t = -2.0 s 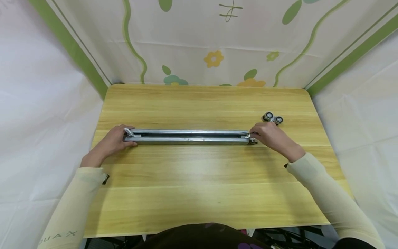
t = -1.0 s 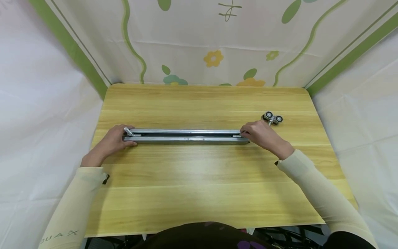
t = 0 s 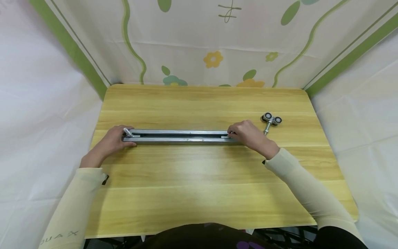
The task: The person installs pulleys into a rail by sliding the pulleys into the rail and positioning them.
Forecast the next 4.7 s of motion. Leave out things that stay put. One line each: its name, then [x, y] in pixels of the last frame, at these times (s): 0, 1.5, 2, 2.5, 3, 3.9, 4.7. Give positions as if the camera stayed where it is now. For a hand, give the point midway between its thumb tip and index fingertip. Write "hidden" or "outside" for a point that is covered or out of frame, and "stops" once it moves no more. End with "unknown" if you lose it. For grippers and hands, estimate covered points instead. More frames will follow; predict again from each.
metal pulley with threaded bolt: [228, 136] [207, 136] [201, 136] [197, 135] [192, 136] [183, 136] [184, 135]
right hand: [229, 136] [206, 135] [199, 135] [195, 134] [190, 134] [180, 135] [181, 134]

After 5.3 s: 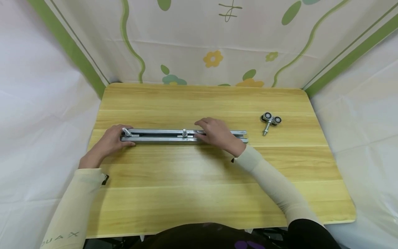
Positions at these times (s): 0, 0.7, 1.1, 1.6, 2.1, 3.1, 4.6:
metal pulley with threaded bolt: [271, 120] [271, 120] [271, 120] [271, 120] [271, 119] [271, 117] [266, 113]
right hand: [195, 130] [237, 123] [265, 124] [271, 133] [269, 134] [280, 119] [274, 107]

